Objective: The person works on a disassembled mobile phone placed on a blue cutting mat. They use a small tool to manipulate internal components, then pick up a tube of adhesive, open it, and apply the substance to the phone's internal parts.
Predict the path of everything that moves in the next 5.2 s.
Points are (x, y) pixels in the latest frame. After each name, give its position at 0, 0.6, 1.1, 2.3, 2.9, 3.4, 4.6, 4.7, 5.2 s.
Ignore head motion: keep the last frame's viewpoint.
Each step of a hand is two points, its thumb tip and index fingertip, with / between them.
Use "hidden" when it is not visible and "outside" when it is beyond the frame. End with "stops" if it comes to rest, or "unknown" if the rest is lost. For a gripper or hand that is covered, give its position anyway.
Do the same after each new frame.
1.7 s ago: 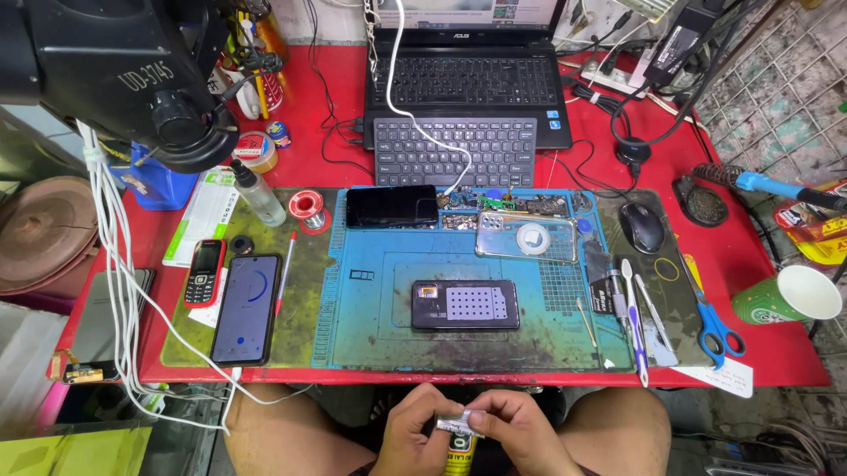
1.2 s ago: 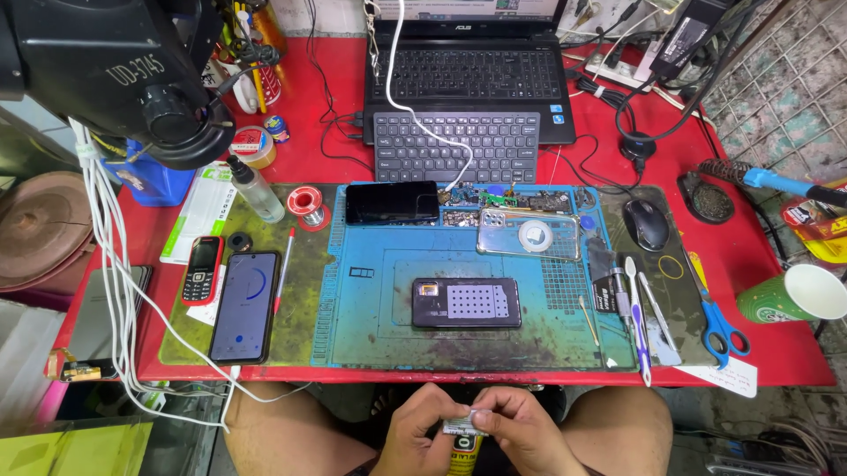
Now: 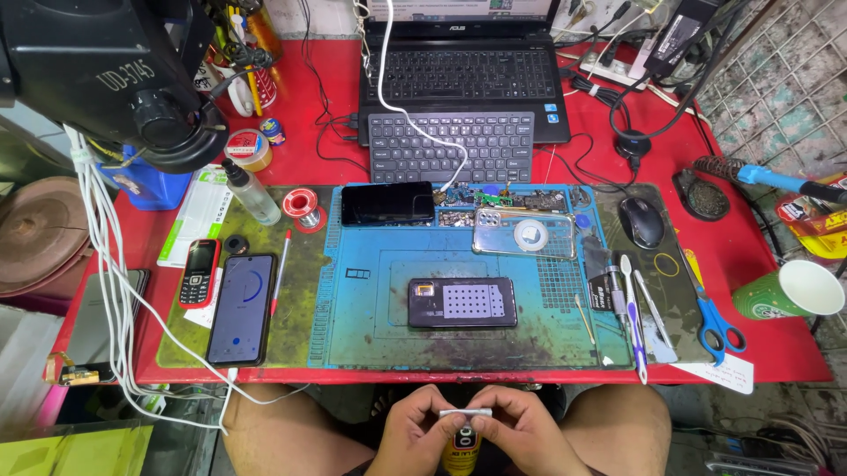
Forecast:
yellow adhesive tube: (462, 440) (474, 438) (466, 439) (468, 439) (471, 439) (461, 440) (479, 422) (480, 424) (470, 415)
left hand: (463, 411)/(450, 422) (469, 418)/(469, 425) (463, 419)/(465, 420) (464, 418)/(467, 418) (471, 428)/(474, 417) (466, 429)/(467, 429) (435, 417)/(444, 407) (438, 417)/(446, 408) (428, 390)/(410, 424)
right hand: (472, 419)/(467, 417) (474, 429)/(478, 428) (470, 426)/(476, 426) (470, 427)/(473, 427) (473, 432)/(476, 426) (466, 435)/(467, 429) (489, 432)/(470, 400) (485, 441)/(464, 427) (467, 430)/(479, 451)

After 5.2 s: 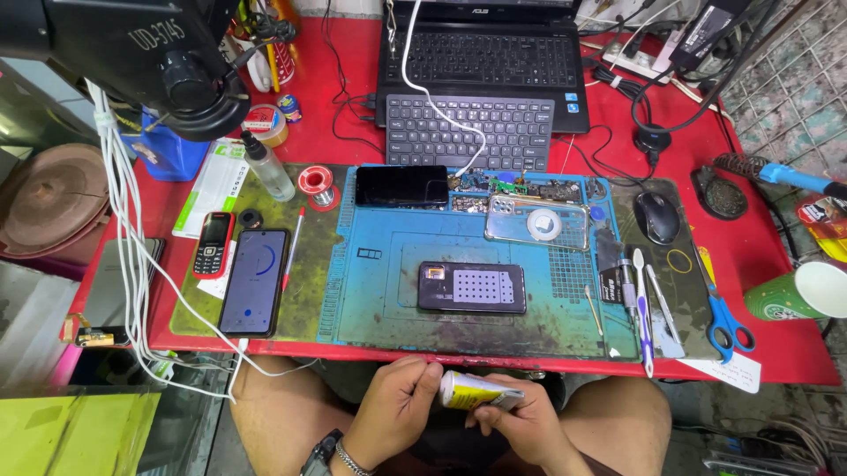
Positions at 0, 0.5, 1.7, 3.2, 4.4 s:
yellow adhesive tube: (476, 393) (489, 344) (508, 319) (529, 312) (429, 312)
black phone back cover with dotted panel: (471, 288) (471, 288) (471, 288) (409, 309) (423, 326)
left hand: (437, 366)/(418, 398) (447, 335)/(434, 359) (392, 283)/(388, 276) (361, 258)/(411, 241) (388, 278)/(441, 269)
right hand: (473, 407)/(483, 428) (492, 356)/(484, 332) (508, 329)/(504, 321) (529, 320)/(523, 310) (432, 330)/(441, 308)

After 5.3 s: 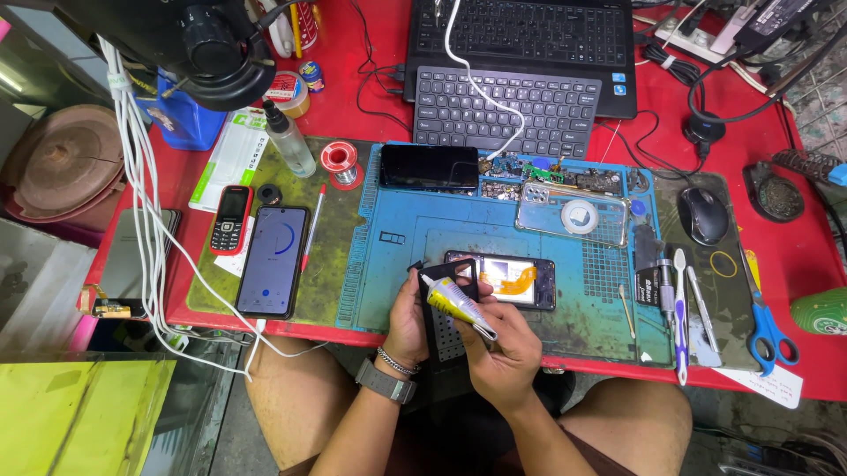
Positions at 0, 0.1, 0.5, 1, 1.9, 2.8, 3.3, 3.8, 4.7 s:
yellow adhesive tube: (458, 304) (458, 304) (460, 302) (532, 277) (542, 276) stops
black computer mouse: (701, 216) (701, 216) (701, 216) (701, 216) (714, 202) (707, 208) (705, 209) stops
left hand: (416, 267)/(467, 277) (416, 267)/(468, 276) (417, 267)/(468, 272) (387, 261)/(462, 253) (399, 256)/(465, 252) (399, 258)/(461, 259) (398, 257)/(465, 255) (396, 258)/(463, 253) (397, 260)/(461, 260)
right hand: (460, 324)/(467, 306) (461, 323)/(467, 305) (462, 321)/(471, 300) (531, 290)/(532, 274) (700, 209)/(722, 178) (694, 221)/(706, 192) (693, 223)/(707, 192) (735, 207)/(746, 191) (541, 300)/(555, 291)

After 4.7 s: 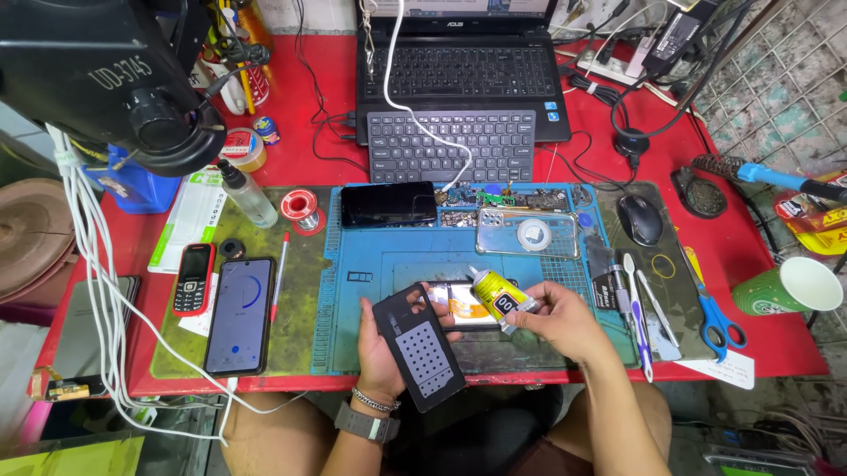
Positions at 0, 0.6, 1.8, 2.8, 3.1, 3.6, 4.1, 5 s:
yellow adhesive tube: (504, 300) (530, 308) (501, 320) (425, 339) (425, 339) (425, 339) (426, 337) (433, 333)
left hand: (363, 299)/(425, 291) (363, 298)/(426, 291) (366, 298)/(432, 290) (385, 303)/(439, 302) stops
right hand: (508, 319)/(520, 308) (542, 305)/(523, 289) (508, 339)/(505, 316) (437, 358)/(445, 334) (437, 358)/(445, 334) (437, 358)/(445, 334) (438, 355)/(445, 335) (444, 352)/(452, 331)

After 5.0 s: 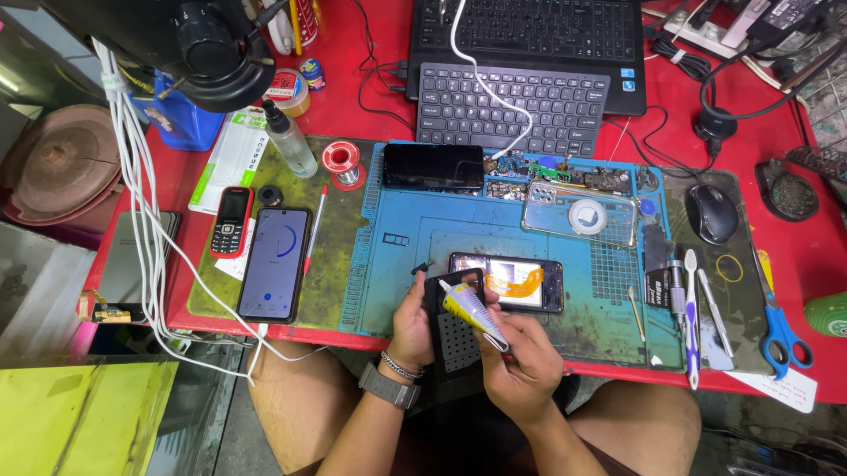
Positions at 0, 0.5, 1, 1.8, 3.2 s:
yellow adhesive tube: (472, 312) (479, 310) (485, 309) (493, 306) (507, 305)
left hand: (421, 272)/(478, 277) (420, 271)/(477, 276) (416, 275)/(455, 274) (416, 273)/(457, 273) (420, 273)/(475, 276)
right hand: (479, 333)/(490, 312) (485, 331)/(495, 309) (491, 331)/(502, 308) (499, 329)/(509, 308) (511, 328)/(522, 309)

